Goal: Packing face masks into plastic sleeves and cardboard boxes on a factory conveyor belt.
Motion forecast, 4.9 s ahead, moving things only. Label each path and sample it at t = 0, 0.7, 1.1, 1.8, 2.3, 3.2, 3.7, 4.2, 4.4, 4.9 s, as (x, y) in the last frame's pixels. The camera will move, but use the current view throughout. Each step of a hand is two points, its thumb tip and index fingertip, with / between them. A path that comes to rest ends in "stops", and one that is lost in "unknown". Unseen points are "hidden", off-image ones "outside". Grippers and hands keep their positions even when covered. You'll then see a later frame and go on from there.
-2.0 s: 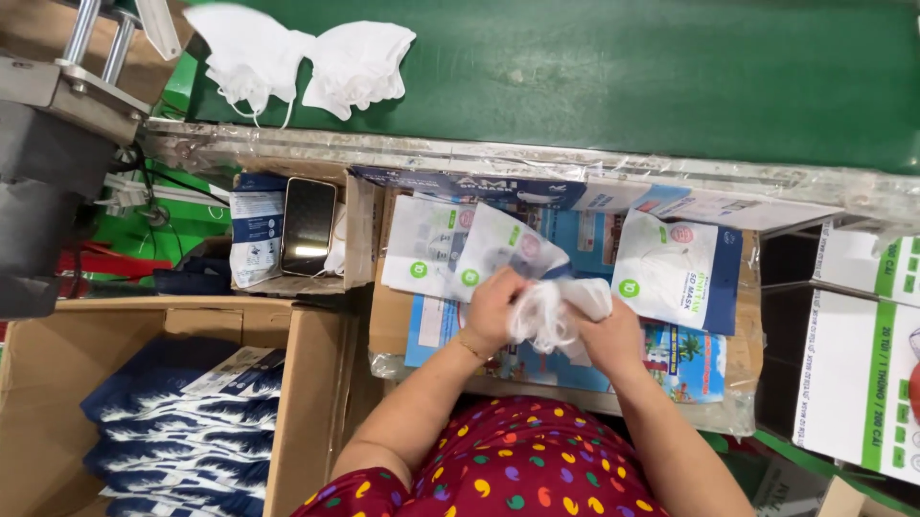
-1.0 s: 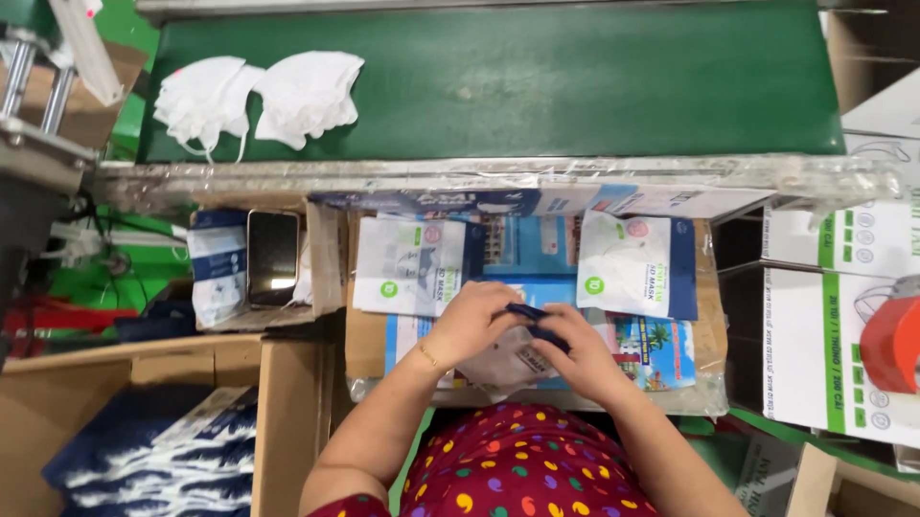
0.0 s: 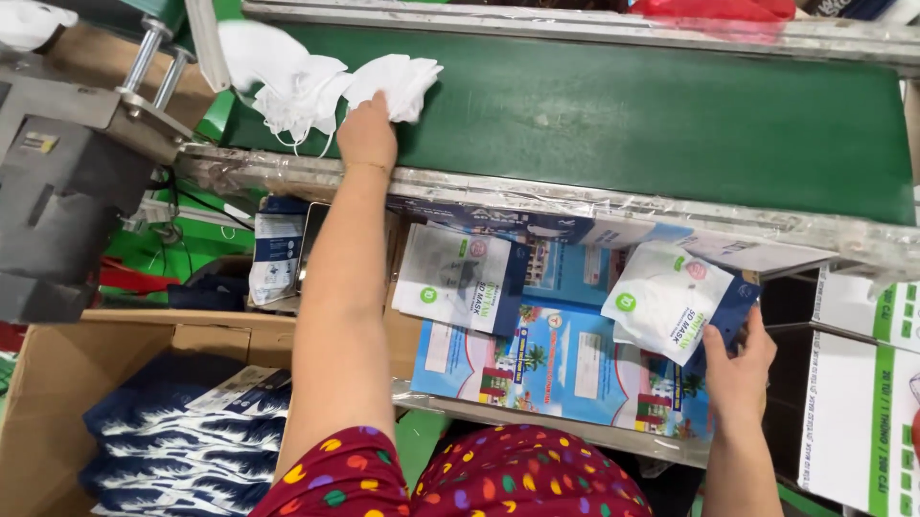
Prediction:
stack of white face masks: (394, 85) (552, 350) (564, 368) (550, 375) (592, 353) hidden hidden hidden hidden hidden
stack of white face masks: (299, 95) (299, 95) (299, 95) (299, 95) (299, 95) (299, 95) (299, 95) (299, 95) (392, 84) (573, 326)
white and navy mask sleeve: (460, 279) (460, 279) (460, 279) (465, 280) (541, 319) (574, 379) (676, 314) stops
left hand: (395, 124)/(374, 89) (536, 386)/(548, 315) (532, 364)/(556, 320) (509, 291)/(497, 291) (564, 364)/(556, 364) (578, 377)/(574, 368) (598, 334)/(594, 293) (473, 177)/(446, 115) (403, 130)/(375, 86) (534, 356)/(543, 314)
right hand: (709, 329)/(754, 307) (555, 383)/(572, 336) (571, 378)/(571, 359) (562, 389)/(562, 372) (578, 366)/(570, 366) (597, 387)/(595, 365) (720, 331)/(708, 324) (705, 338)/(751, 319) (687, 338)/(725, 317) (575, 367)/(586, 321)

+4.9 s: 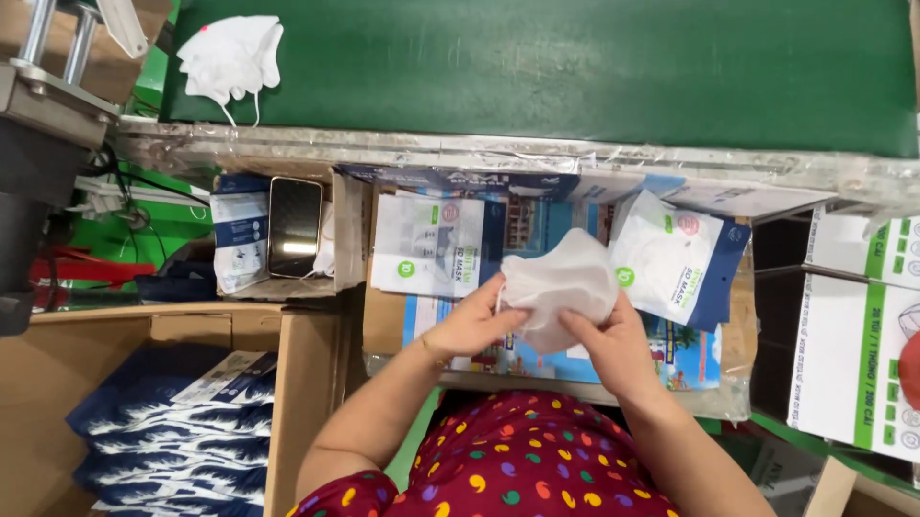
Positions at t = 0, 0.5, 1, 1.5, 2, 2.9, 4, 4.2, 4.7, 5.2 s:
stack of white face masks: (561, 290) (545, 315) (701, 418) (522, 355) (566, 330) hidden hidden hidden hidden hidden
white and navy mask sleeve: (436, 247) (436, 247) (434, 246) (445, 256) (502, 291) (546, 343) (691, 281) hidden hidden hidden
stack of filled mask sleeves: (676, 264) (676, 264) (676, 264) (676, 264) (676, 264) (676, 264) (677, 284) (669, 310) (706, 397) outside
left hand: (523, 319)/(531, 273) (533, 329)/(549, 271) (494, 268)/(483, 244) (496, 259)/(485, 260) (538, 340)/(528, 333) (519, 287)/(518, 284) (648, 269)/(632, 240) (613, 331)/(622, 239) (639, 421)/(701, 390) (662, 361)/(693, 336)
right hand: (566, 327)/(577, 276) (532, 342)/(546, 294) (610, 377)/(599, 353) (550, 358)/(542, 331) (558, 332)/(559, 321) (554, 355)/(559, 327) (707, 289)/(752, 263) (684, 342)/(767, 286) (773, 404)/(765, 391) outside

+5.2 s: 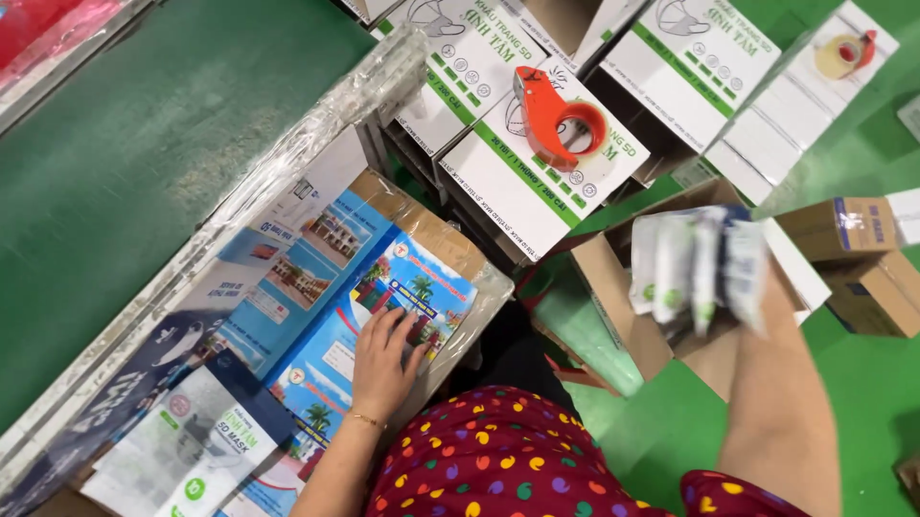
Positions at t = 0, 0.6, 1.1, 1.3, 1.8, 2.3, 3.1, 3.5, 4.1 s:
stack of white face masks: outside outside outside outside outside (216, 386) (332, 398) (341, 322) (316, 378)
stack of filled mask sleeves: (697, 267) (643, 273) (662, 269) hidden hidden hidden hidden hidden hidden
white and navy mask sleeve: (198, 445) (198, 445) (198, 445) (198, 445) (198, 445) (198, 445) (198, 445) (195, 486) (191, 480)
left hand: (423, 348)/(412, 314) (418, 345)/(407, 315) (417, 346)/(406, 319) (407, 369)/(394, 341) outside (200, 456)/(197, 419) (300, 437)/(259, 400) (258, 450)/(223, 439) (237, 433)/(226, 434)
right hand: (688, 237)/(690, 236) (659, 235)/(675, 230) (613, 273)/(610, 241) (611, 264)/(618, 241) (476, 335)/(463, 332) (310, 360)/(283, 312) (353, 399)/(332, 385) (344, 344)/(329, 324) (343, 381)/(305, 376)

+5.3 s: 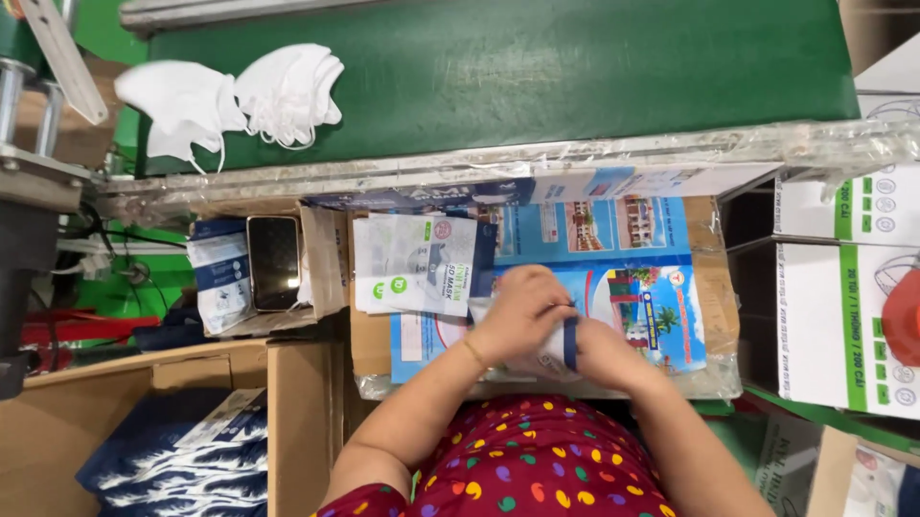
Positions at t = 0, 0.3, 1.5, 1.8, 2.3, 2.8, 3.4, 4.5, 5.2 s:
stack of white face masks: (289, 90) (289, 90) (519, 236) (548, 311) (556, 313) (561, 307) (541, 310) hidden hidden
white and navy mask sleeve: (535, 342) (536, 345) (613, 262) stops
white and navy mask sleeve: (431, 264) (431, 264) (431, 264) (431, 264) (431, 264) (431, 264) (422, 257) (517, 334) (533, 345)
left hand: (562, 304)/(557, 299) (552, 315)/(545, 309) (480, 256)/(491, 238) (534, 342)/(510, 249) (536, 340)/(567, 296) (530, 332)/(566, 292) (471, 263)/(466, 257) (532, 293)/(530, 294) (550, 324)/(544, 314)
right hand: (561, 347)/(551, 333) (575, 324)/(581, 299) (582, 305)/(612, 242) (558, 326)/(579, 284) (562, 333)/(561, 307) (567, 328)/(565, 300) (570, 337)/(554, 309) (560, 349)/(545, 322) (564, 333)/(563, 325)

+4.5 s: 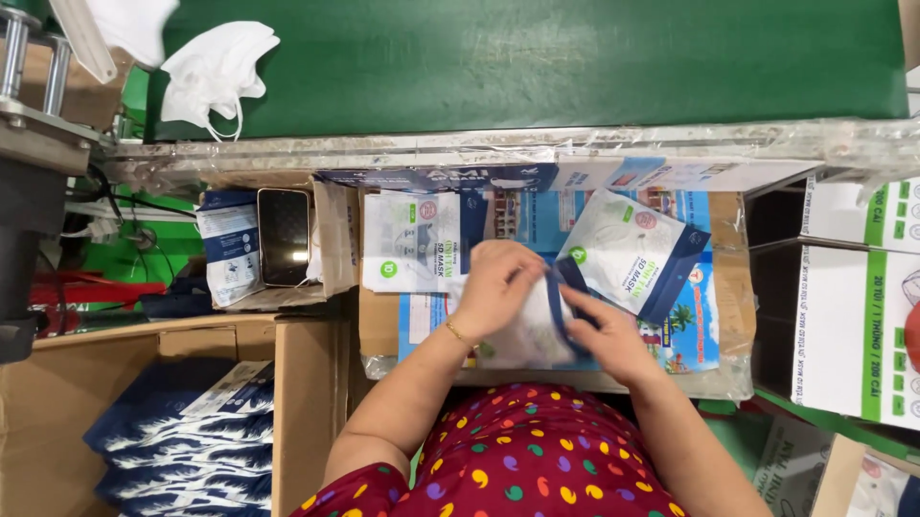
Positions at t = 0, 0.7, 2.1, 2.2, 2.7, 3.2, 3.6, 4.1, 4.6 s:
stack of white face masks: (216, 72) (216, 72) (216, 72) (216, 72) (474, 148) (530, 305) (542, 304) (551, 291) (537, 298)
white and navy mask sleeve: (529, 322) (544, 332) (658, 242) stops
white and navy mask sleeve: (423, 243) (423, 243) (423, 243) (423, 243) (423, 243) (423, 243) (423, 243) (416, 243) (480, 245)
left hand: (543, 277)/(541, 278) (560, 309)/(555, 299) (561, 201)/(552, 163) (483, 141)/(457, 63) (452, 197)/(464, 162) (529, 323)/(544, 264) (537, 326)/(560, 271) (470, 257)/(465, 238) (527, 295)/(517, 278)
right hand: (569, 335)/(554, 307) (572, 318)/(571, 310) (624, 302)/(632, 260) (618, 311)/(637, 260) (603, 287)/(623, 227) (544, 322)/(556, 275) (548, 324)/(541, 300) (583, 311)/(573, 282) (553, 292)/(560, 279)

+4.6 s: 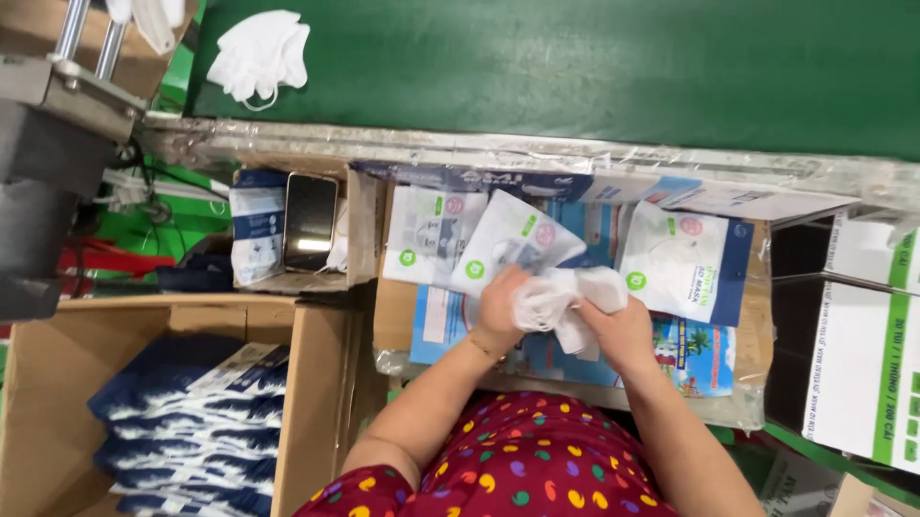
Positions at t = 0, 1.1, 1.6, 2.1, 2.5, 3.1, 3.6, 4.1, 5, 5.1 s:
stack of white face masks: (260, 55) (260, 55) (260, 55) (260, 55) (260, 55) (481, 134) (549, 321) (561, 315) (533, 322) (545, 306)
white and navy mask sleeve: (513, 247) (572, 332) (624, 298) (688, 264) (679, 263) stops
white and navy mask sleeve: (431, 236) (431, 236) (431, 236) (431, 236) (431, 236) (431, 236) (431, 236) (431, 236) (465, 253) (490, 262)
left hand: (547, 304)/(539, 285) (568, 302)/(563, 289) (565, 290)/(568, 278) (563, 306)/(565, 288) (518, 254)/(521, 233) (454, 164)/(468, 144) (535, 343)/(556, 278) (546, 320)/(571, 286) (511, 280)/(505, 277) (536, 300)/(526, 293)
right hand: (573, 303)/(581, 292) (591, 332)/(596, 319) (663, 303)/(658, 305) (665, 291)/(686, 257) (644, 287)/(661, 249) (605, 307)/(627, 261) (548, 357)/(586, 284) (552, 339)/(564, 306) (550, 341)/(554, 304) (559, 318)/(563, 297)

